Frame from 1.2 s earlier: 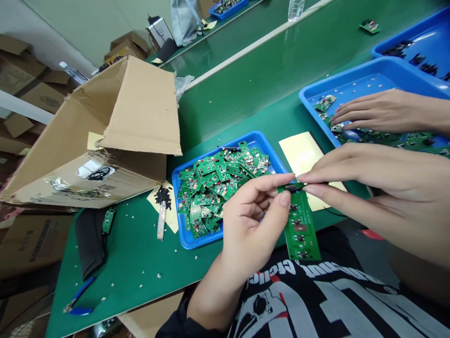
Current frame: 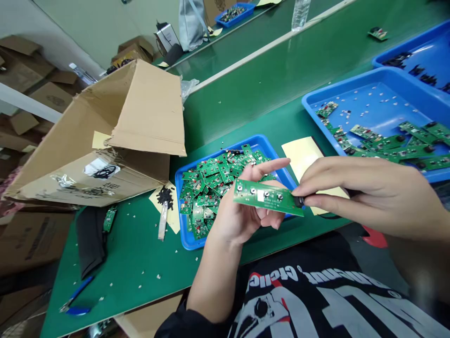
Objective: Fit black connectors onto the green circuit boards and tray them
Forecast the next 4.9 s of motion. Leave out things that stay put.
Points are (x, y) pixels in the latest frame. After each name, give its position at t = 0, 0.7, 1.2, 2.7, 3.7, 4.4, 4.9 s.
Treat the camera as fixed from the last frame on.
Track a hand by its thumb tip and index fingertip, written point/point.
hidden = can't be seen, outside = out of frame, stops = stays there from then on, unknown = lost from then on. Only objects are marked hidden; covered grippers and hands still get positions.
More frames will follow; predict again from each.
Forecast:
green circuit board: (269, 198) (261, 175) (264, 169) (290, 162) (284, 159) (285, 158) (302, 157)
left hand: (260, 161)/(297, 165) (293, 202)/(290, 173) (297, 191)/(295, 181) (304, 201)/(286, 181) (304, 195)/(280, 175) (303, 199)/(282, 179) (308, 200)/(287, 170)
right hand: (303, 190)/(295, 203) (303, 184)/(289, 191) unknown

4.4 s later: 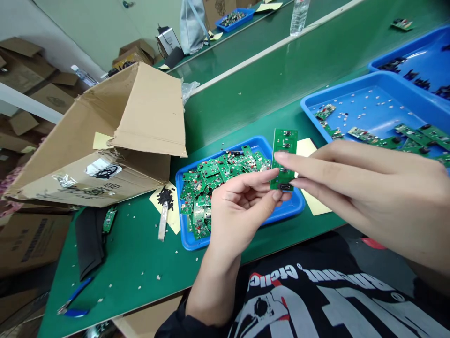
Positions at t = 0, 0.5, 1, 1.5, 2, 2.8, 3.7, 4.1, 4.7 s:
green circuit board: (284, 158) (301, 156) (291, 175) (299, 203) (288, 204) (286, 207) (290, 233) (288, 249) (296, 270)
left hand: (302, 197)/(282, 177) (306, 198)/(286, 169) (304, 201)/(290, 167) (301, 203)/(299, 172) (292, 182)/(293, 171) (280, 178)/(289, 178) (297, 204)/(295, 179) (329, 247)/(294, 157) (316, 262)/(305, 152)
right hand: (304, 174)/(279, 177) (297, 174)/(292, 187) (301, 175)/(300, 192) (309, 176)/(298, 190) (305, 172)/(300, 184) (297, 175)/(293, 183) (308, 178)/(301, 194) unknown

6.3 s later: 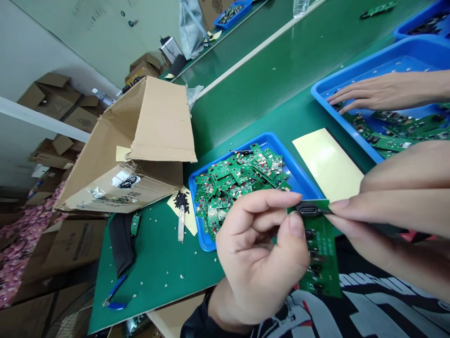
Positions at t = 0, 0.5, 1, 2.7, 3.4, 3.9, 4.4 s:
green circuit board: (318, 249) (319, 244) (309, 234) (316, 209) (361, 158) hidden hidden
black tweezers: hidden (378, 232) (392, 222) hidden hidden hidden hidden
left hand: (301, 216)/(293, 199) (303, 210)/(294, 200) (304, 205)/(301, 190) (339, 198)/(324, 192) (378, 154)/(383, 152) (440, 139)/(429, 138) (278, 198)/(272, 192)

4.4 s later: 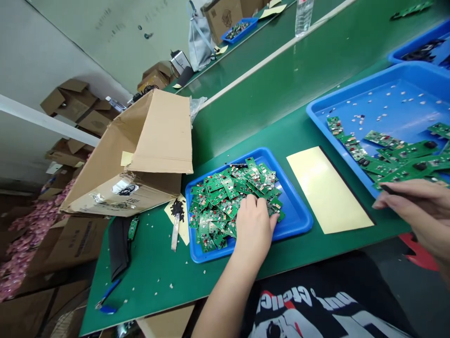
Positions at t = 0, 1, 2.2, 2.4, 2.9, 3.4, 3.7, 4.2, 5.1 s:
green circuit board: hidden (267, 195) (291, 237) (296, 243) (288, 238) (300, 249) (301, 250) (296, 251) (287, 259)
black tweezers: hidden (298, 205) (293, 204) (294, 205) (317, 198) (319, 228) (315, 226) (312, 226) (311, 228)
left hand: (270, 215)/(265, 208) (277, 205)/(267, 202) (300, 226)/(290, 209) (302, 229)/(292, 210) (308, 238)/(285, 207) (306, 237)/(302, 213) (296, 230)/(304, 215) (288, 225)/(302, 213) (283, 221)/(294, 203)

